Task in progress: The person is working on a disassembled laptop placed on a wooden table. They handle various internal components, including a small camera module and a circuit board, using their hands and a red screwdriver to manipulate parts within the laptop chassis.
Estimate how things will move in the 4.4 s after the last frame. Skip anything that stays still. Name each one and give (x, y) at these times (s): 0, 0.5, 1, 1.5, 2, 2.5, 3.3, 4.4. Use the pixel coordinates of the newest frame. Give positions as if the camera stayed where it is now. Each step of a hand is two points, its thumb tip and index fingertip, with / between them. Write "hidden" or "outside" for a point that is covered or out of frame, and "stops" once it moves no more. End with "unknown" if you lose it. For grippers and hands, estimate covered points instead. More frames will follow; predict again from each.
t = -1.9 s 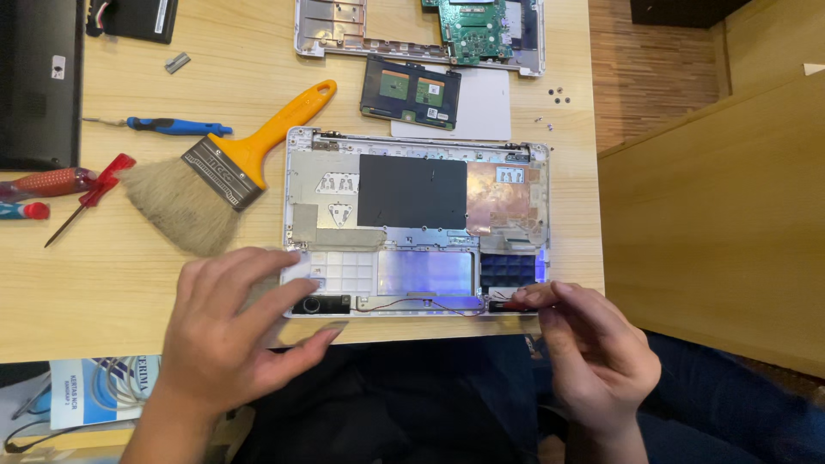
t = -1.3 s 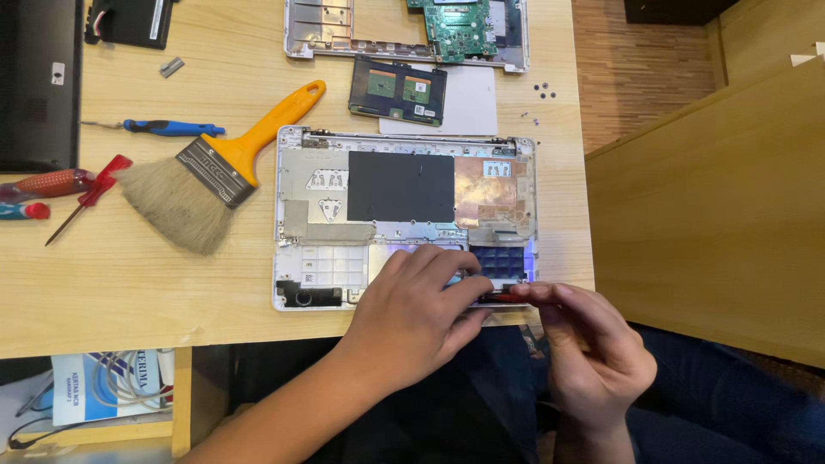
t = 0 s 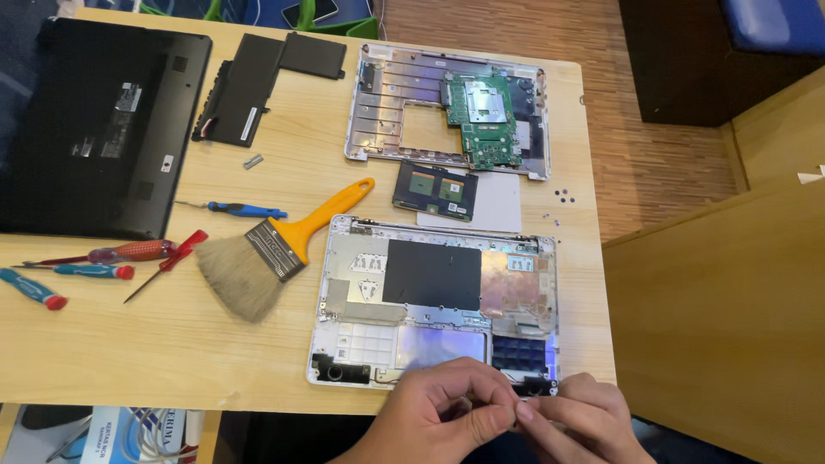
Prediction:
small red precision screwdriver: hidden hidden hidden (429, 356) (365, 364) (360, 367) (326, 386) (352, 365)
left hand: (514, 408)/(509, 414) (496, 383)/(497, 380) (299, 322)/(296, 314) (291, 343)/(303, 329) (283, 346)/(295, 338) (281, 345)/(294, 337) (282, 347)/(294, 339) (302, 362)/(308, 347)
right hand: (521, 406)/(522, 400) (509, 389)/(520, 370) (583, 217)/(584, 220) (421, 371)/(436, 323) (375, 362)/(367, 346) (377, 367)/(369, 351) (351, 374)/(317, 376) (362, 366)/(350, 351)

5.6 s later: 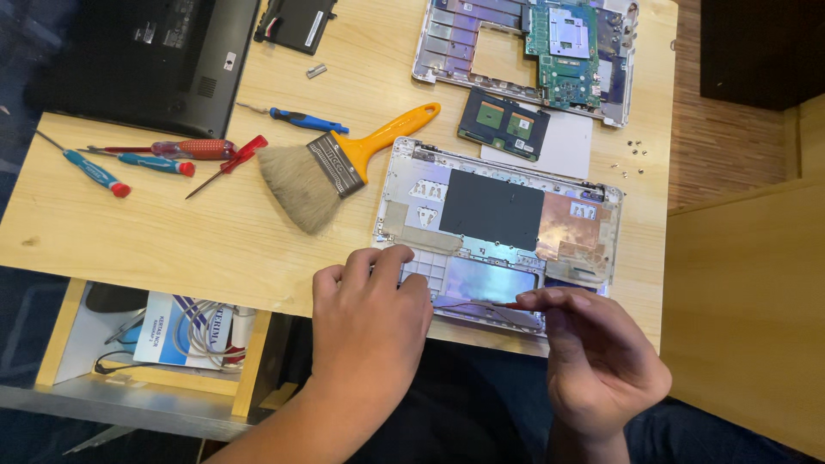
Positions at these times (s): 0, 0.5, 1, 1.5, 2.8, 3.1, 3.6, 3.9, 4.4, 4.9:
small red precision screwdriver: (518, 305) (539, 322) hidden hidden hidden hidden hidden (361, 288) (372, 258) (381, 260)
left hand: (413, 293)/(413, 299) (434, 288)/(425, 288) (512, 332)/(509, 337) (453, 299)/(451, 286) (304, 243)/(323, 235) (298, 242)/(317, 233) (286, 243)/(304, 234) (361, 300)/(341, 256) (361, 280)/(349, 267) (360, 305)/(363, 264)
right hand: (549, 316)/(571, 302) (565, 326)/(568, 319) (529, 348)/(522, 341) (602, 256)/(609, 249) (357, 273)/(354, 256) (346, 284)/(332, 279) (352, 278)/(310, 262) (367, 282)/(340, 273) (392, 273)/(373, 255) (372, 275)/(341, 250)

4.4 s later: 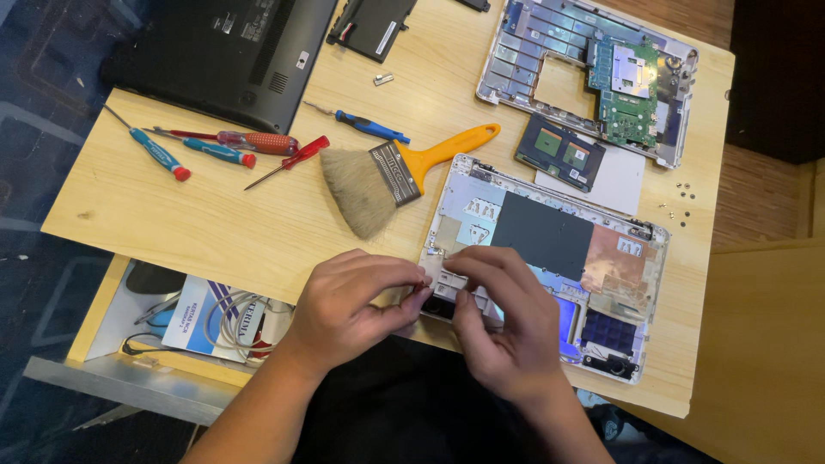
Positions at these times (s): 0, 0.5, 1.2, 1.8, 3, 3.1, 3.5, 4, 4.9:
small red precision screwdriver: (445, 272) (454, 275) (468, 279) (595, 316) hidden hidden hidden hidden hidden
left hand: (430, 292)/(420, 278) (417, 315)/(425, 275) (410, 299)/(416, 289) (411, 297)/(403, 298) (549, 357)/(546, 356) (567, 354)/(567, 354) (593, 329)/(592, 334) (595, 308)/(608, 289) (437, 278)/(438, 256)
right hand: (464, 289)/(446, 269) (445, 289)/(420, 262) (490, 284)/(495, 260) (632, 326)/(664, 316) (547, 364)/(567, 338) (566, 361)/(580, 339) (592, 332)/(614, 324) (646, 292)/(660, 284) (745, 307)/(730, 272)

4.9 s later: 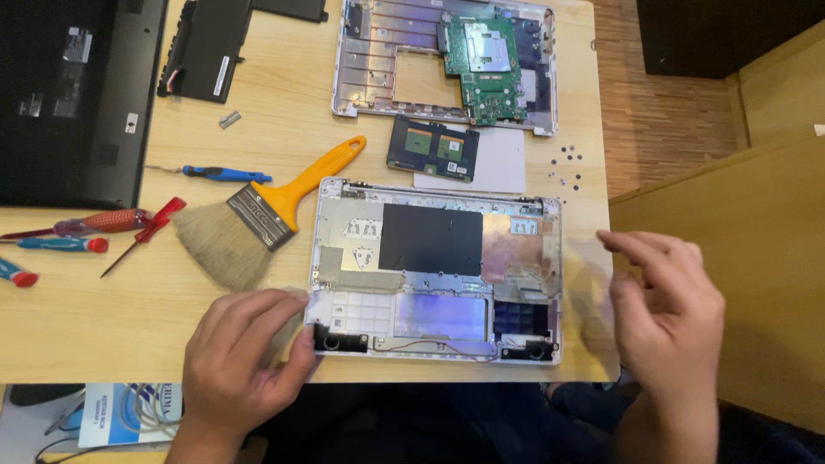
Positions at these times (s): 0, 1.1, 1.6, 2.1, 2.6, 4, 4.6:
black laptop speaker module: (342, 342) (326, 354) (336, 287) (347, 265) (348, 265) (339, 275) (347, 266)
black laptop speaker module: (527, 352) (517, 364) (523, 280) (506, 268) (507, 267) (509, 258) (505, 260)
left hand: (308, 324)/(302, 301) (337, 362)/(322, 347) (341, 291)/(336, 270) (355, 281)/(348, 251) (355, 279)/(347, 251) (266, 336)/(267, 331) (357, 319)/(345, 278)
right hand: (624, 270)/(602, 239) (535, 366)/(537, 366) (540, 282)/(543, 275) (572, 320)/(563, 299) (540, 275)/(541, 248) (537, 293)/(539, 259) (526, 288)/(524, 259)

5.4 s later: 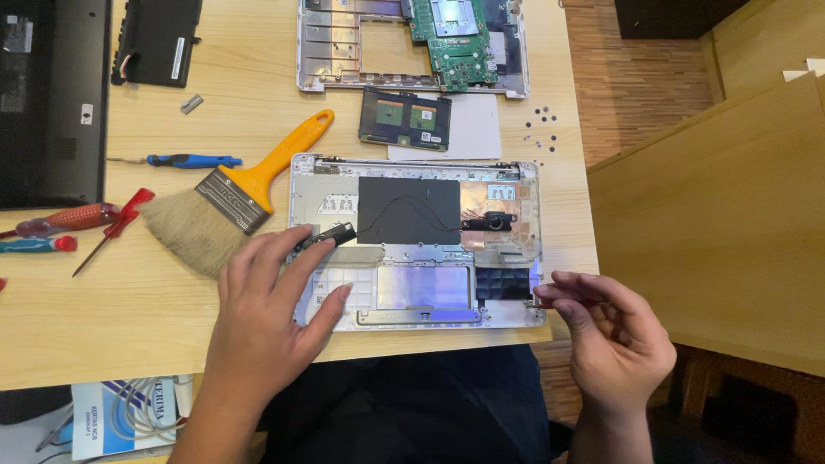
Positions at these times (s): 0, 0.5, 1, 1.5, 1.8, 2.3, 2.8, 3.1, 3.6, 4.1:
small red precision screwdriver: (547, 304) hidden hidden hidden hidden hidden hidden hidden hidden (403, 107)
black laptop speaker module: (331, 236) (326, 239) (337, 247) (291, 199) (285, 134) (260, 92) stops
black laptop speaker module: (489, 222) (489, 222) (489, 222) (487, 217) (495, 187) (434, 119) (419, 139) (417, 146) (414, 151) (439, 148)
left hand: (344, 288)/(330, 246) (328, 296)/(317, 266) (322, 259)/(312, 249) (285, 212)/(277, 186) (266, 130)/(265, 115) (254, 116)/(243, 67) (309, 112)/(312, 112) (378, 146)/(370, 111) (374, 149)/(370, 118) (375, 149)/(370, 121)
right hand: (559, 299)/(582, 281) (535, 262)/(544, 233) (516, 266)/(531, 219) (486, 236)/(497, 219) (507, 207)/(516, 192) (506, 132)/(466, 90) (412, 124)/(417, 121) (412, 122)/(409, 108) (410, 134)/(396, 110) (411, 117)/(404, 106)

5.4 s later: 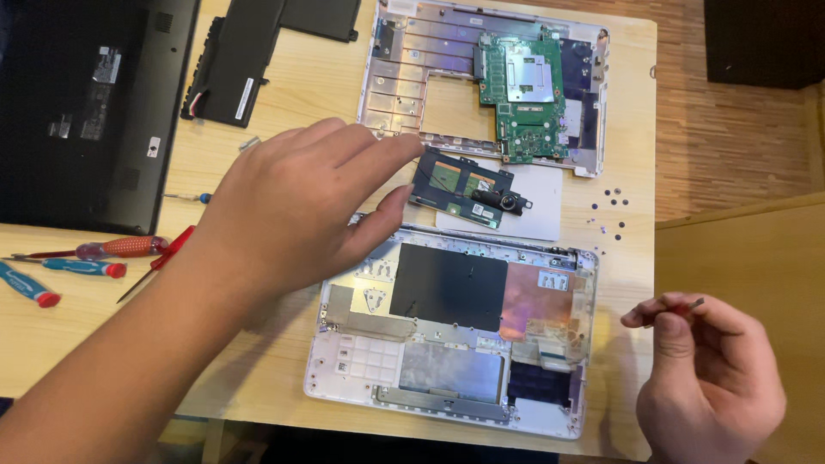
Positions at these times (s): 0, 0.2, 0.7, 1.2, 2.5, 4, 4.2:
small red precision screwdriver: (673, 311) (652, 327) (641, 317) (639, 313) (657, 354) hidden hidden
left hand: (396, 186)/(406, 155) (404, 243)/(412, 215) (405, 300)/(400, 285) (404, 309)/(399, 290) (343, 362)/(336, 346) (350, 351)/(346, 333) (351, 352)/(347, 332)
right hand: (673, 308)/(680, 305) (647, 327)/(660, 324) (645, 315)/(650, 310) (638, 314)/(644, 312) (671, 351)/(691, 344) (557, 394)/(566, 354) (549, 395)/(549, 376)

